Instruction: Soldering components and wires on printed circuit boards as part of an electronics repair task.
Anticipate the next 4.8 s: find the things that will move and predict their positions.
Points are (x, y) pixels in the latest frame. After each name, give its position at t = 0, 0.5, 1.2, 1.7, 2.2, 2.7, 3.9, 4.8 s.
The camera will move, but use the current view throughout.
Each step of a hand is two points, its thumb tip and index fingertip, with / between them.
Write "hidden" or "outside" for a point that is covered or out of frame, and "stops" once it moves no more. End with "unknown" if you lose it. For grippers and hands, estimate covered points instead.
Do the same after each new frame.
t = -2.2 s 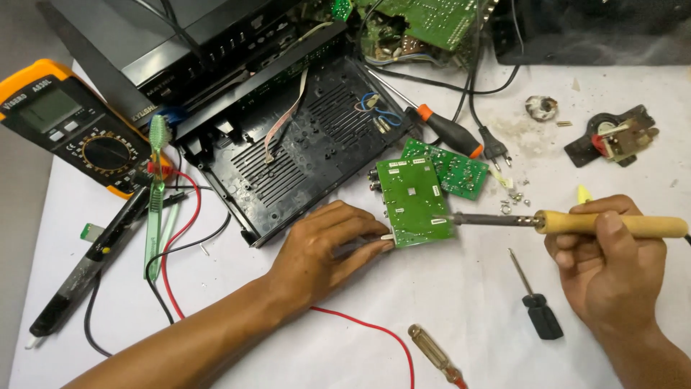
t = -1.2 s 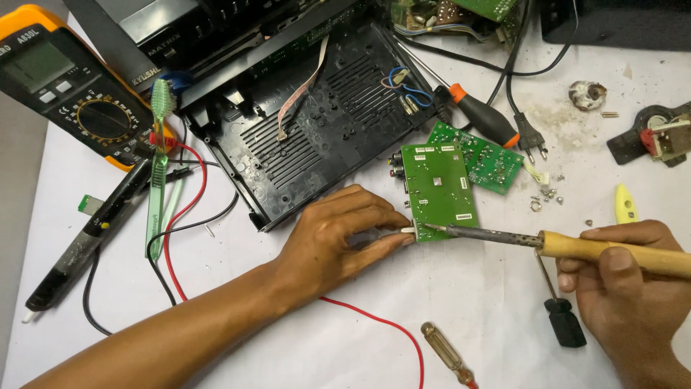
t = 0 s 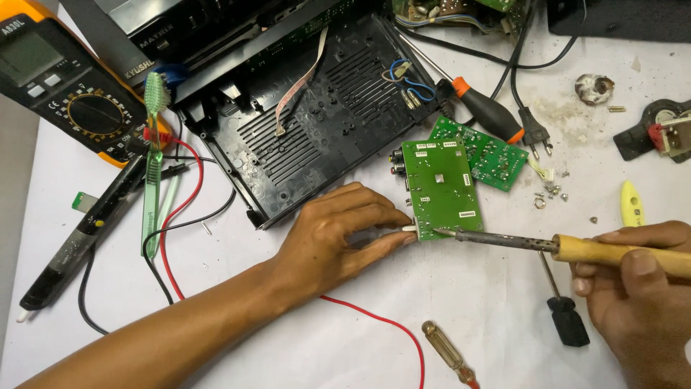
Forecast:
wooden-handled soldering iron: (570, 249) (571, 248) (555, 251) (551, 251) (550, 251) (551, 251) (561, 246) (683, 217)
green circuit board with white labels: (441, 189) (445, 197) (446, 214) (445, 215) (445, 214) (446, 215) (445, 215) (488, 240)
left hand: (413, 242)/(411, 223) (408, 237)/(411, 221) (407, 234)/(407, 223) (407, 234)/(406, 223) (408, 234)/(407, 223) (407, 234)/(406, 223) (406, 235)/(406, 228) (339, 153)/(308, 173)
right hand: (631, 249)/(611, 246) (632, 253)/(603, 242) (610, 245)/(591, 246) (605, 245)/(587, 245) (608, 247)/(586, 243) (604, 246)/(586, 245) (618, 252)/(598, 245) unknown

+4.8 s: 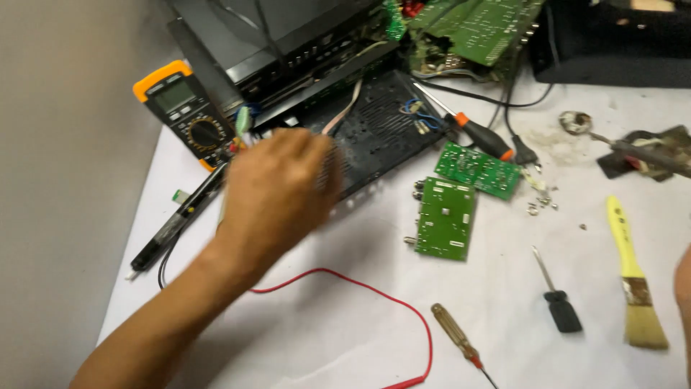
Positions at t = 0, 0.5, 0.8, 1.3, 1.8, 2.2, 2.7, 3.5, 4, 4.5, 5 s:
wooden-handled soldering iron: (609, 217) (671, 194) (661, 189) (637, 184) (642, 188) (629, 197) (631, 197) (627, 190) (609, 201) (601, 208) (583, 214)
translucent green toothbrush: (239, 146) (239, 146) (239, 146) (239, 146) (232, 168) (435, 197) (473, 167) (460, 161) (455, 174) (447, 157) (422, 157)
black desoldering pump: (176, 221) (202, 182) (185, 186) (192, 195) (185, 216) (177, 240) stops
left hand: (335, 157)/(316, 169) (203, 198)/(176, 201) (188, 200)/(164, 210) (198, 201)/(172, 199) (212, 186)/(197, 190) (376, 228)/(392, 178) (393, 202)/(445, 155) (397, 192)/(440, 147) (394, 204)/(432, 158) (404, 187)/(426, 144) (371, 181)/(409, 140)

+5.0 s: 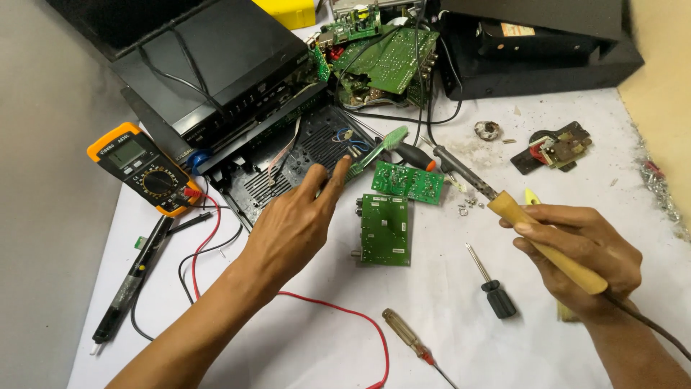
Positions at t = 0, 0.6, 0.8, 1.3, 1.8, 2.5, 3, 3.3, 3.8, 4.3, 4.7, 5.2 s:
wooden-handled soldering iron: (506, 207) (487, 213) (477, 220) (471, 226) (470, 226) (544, 178) (552, 168) (539, 175) (535, 184) (525, 200) (527, 230) (520, 254)
green circuit board with white labels: (384, 229) (384, 229) (384, 229) (384, 229) (384, 229) (384, 229) (384, 229) (384, 229) (377, 226) (373, 215) stops
translucent green toothbrush: (352, 174) (345, 173) (358, 185) (358, 188) (342, 177) (164, 232) (188, 247) (179, 262) stops
left hand: (318, 201)/(346, 159) (314, 201)/(340, 160) (315, 210)/(343, 167) (303, 217)/(342, 172) (297, 210)/(335, 168) (149, 261)/(149, 258) (212, 261)/(204, 218) (377, 288)/(368, 219) (383, 268)/(357, 206) (382, 257)/(338, 190) stops
right hand: (515, 239)/(523, 226) (528, 244)/(497, 242) (503, 255)/(483, 246) (490, 261)/(478, 251) (489, 258)/(476, 255) (551, 213)/(550, 206) (582, 191)/(580, 175) (576, 176)/(567, 179) (579, 171)/(553, 182) (557, 190)/(545, 196) (551, 230)/(549, 230) (564, 250)/(553, 248)

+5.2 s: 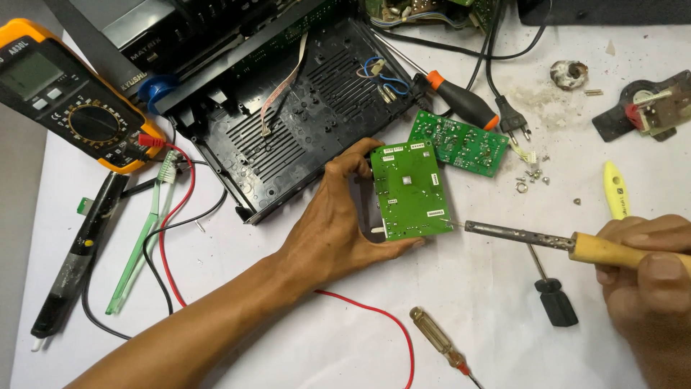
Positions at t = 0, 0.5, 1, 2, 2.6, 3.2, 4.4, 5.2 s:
wooden-handled soldering iron: (587, 249) (602, 252) (575, 261) (563, 262) (561, 263) (561, 263) (566, 265) (569, 265)
right hand: (660, 255)/(635, 246) (675, 259)/(650, 244) (644, 277)/(629, 261) (622, 270)/(607, 257) (619, 267)/(603, 259) (621, 272)/(608, 259) (632, 275)/(614, 263) (638, 279)/(618, 264)

